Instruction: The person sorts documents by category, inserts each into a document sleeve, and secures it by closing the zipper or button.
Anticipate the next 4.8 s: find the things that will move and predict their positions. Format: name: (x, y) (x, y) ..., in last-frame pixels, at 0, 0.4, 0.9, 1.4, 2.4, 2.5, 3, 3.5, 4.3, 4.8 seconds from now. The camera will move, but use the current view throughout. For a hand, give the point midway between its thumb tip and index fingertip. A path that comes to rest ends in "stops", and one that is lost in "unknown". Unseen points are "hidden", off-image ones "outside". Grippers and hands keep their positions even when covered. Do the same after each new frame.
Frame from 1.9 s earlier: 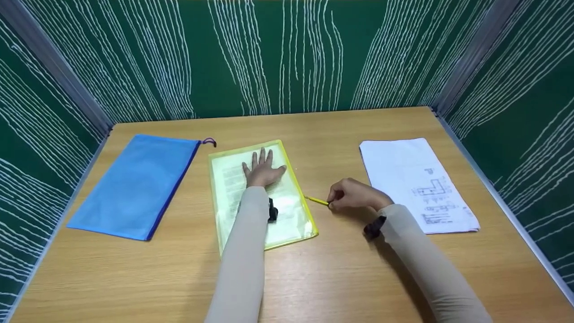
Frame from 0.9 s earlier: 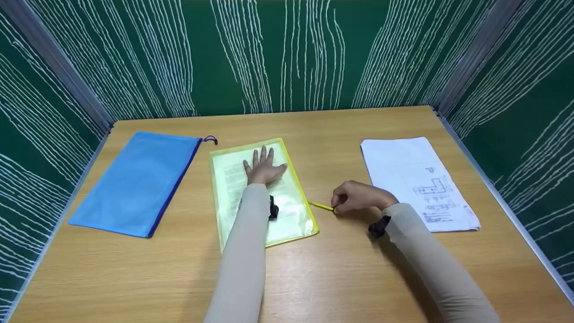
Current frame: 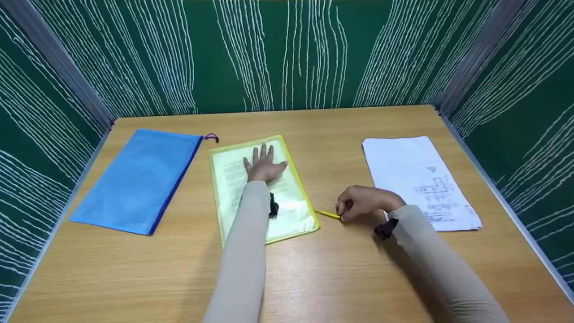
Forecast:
right hand: (354, 217) (359, 222) (365, 226) (363, 226) (351, 213) (348, 209) (336, 183) (329, 167) (309, 183) (309, 185)

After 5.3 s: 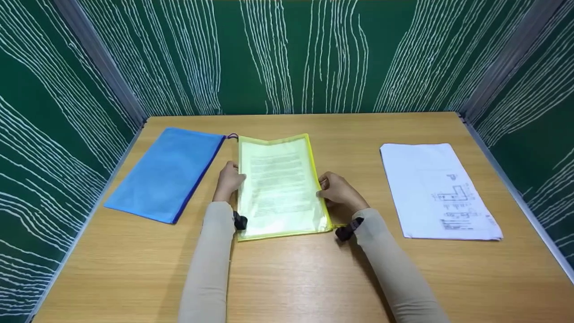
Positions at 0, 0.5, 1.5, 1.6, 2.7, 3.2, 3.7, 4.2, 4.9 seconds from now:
yellow zipper document sleeve: (281, 186) (297, 182) (330, 183) (331, 184) (347, 185) stops
left hand: (254, 168) (270, 162) (300, 162) (302, 162) (316, 176) (317, 169) (307, 166) (277, 164) (232, 164)
right hand: (328, 186) (347, 183) (380, 184) (382, 185) (399, 188) (400, 187) (409, 174) (437, 169) (466, 182)

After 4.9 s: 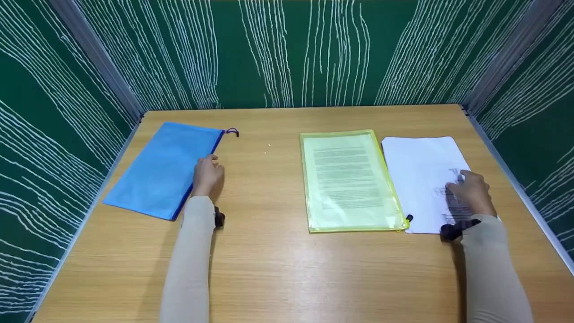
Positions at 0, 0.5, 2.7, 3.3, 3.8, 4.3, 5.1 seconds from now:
blue zipper document sleeve: (167, 170) (167, 171) (195, 172) (210, 171) (222, 172) (227, 175) (229, 175)
white paper with technical drawing: (435, 183) (437, 184) hidden (428, 170) (410, 175) (392, 179) (373, 175)
left hand: (231, 160) (212, 168) (242, 172) (258, 171) (270, 173) (275, 172) (276, 171)

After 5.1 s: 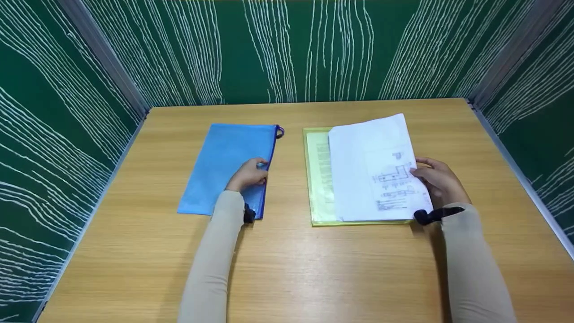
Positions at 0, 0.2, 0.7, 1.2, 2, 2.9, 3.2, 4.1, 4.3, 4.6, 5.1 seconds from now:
blue zipper document sleeve: (233, 170) (239, 170) (245, 170) (248, 171) stops
white paper with technical drawing: (376, 170) (372, 170) (365, 167) (359, 162) (344, 164) (333, 168) (329, 167) (323, 168) stops
left hand: (280, 166) (285, 166) (291, 167) (294, 167) stops
right hand: (422, 163) (417, 164) (411, 162) (404, 159) (386, 158) (374, 161) (372, 160) (367, 162) (364, 163) stops

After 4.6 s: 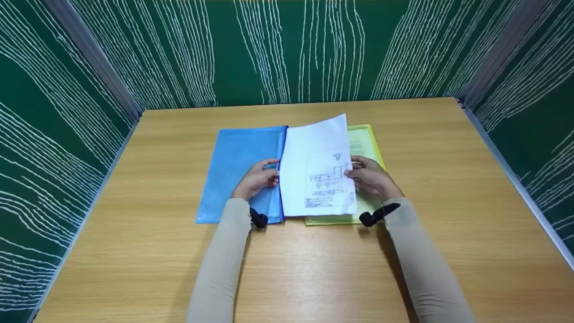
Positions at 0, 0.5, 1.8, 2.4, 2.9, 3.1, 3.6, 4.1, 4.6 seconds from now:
white paper with technical drawing: (316, 168) (315, 168) (312, 169) (310, 169) (307, 170) (306, 170) (304, 171) (301, 171) (298, 172)
right hand: (356, 164) (354, 164) (351, 162) (345, 163) (339, 164) (338, 164) (333, 165) (328, 165) (323, 166)

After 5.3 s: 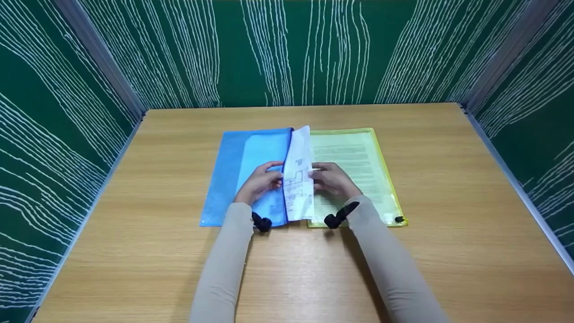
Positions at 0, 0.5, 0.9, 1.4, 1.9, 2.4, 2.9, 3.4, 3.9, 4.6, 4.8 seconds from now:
right hand: (319, 169) (317, 169) (313, 170) (310, 171) (307, 173) (305, 173) (303, 174) stops

